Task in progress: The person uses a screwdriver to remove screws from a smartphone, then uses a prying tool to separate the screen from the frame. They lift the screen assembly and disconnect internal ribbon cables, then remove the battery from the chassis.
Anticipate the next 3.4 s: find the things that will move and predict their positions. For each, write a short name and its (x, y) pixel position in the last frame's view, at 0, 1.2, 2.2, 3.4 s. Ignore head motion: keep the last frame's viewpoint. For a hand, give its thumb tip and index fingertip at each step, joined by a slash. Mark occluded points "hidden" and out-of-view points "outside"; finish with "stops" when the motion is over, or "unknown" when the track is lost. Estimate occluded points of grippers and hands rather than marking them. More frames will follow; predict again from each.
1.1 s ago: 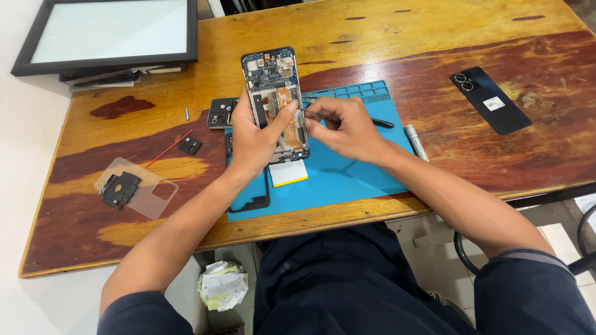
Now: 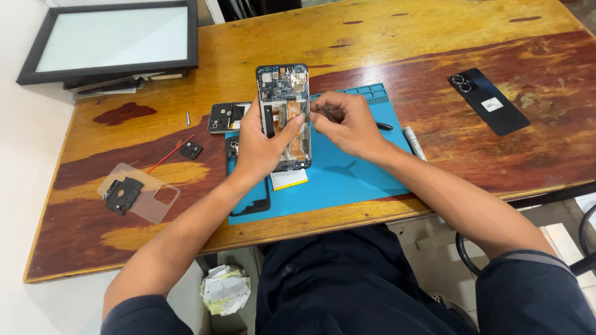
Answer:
opened phone chassis with circuit board: (284, 117) (288, 92) (291, 71) (314, 53)
phone screen panel: hidden hidden (269, 96) (319, 160)
left hand: (302, 119)/(292, 99) (283, 98)/(275, 73) (260, 96)/(259, 74) (326, 157)/(302, 107)
right hand: (313, 116)/(312, 118) (307, 133)/(310, 102) (324, 103)/(314, 85) (340, 86)/(340, 73)

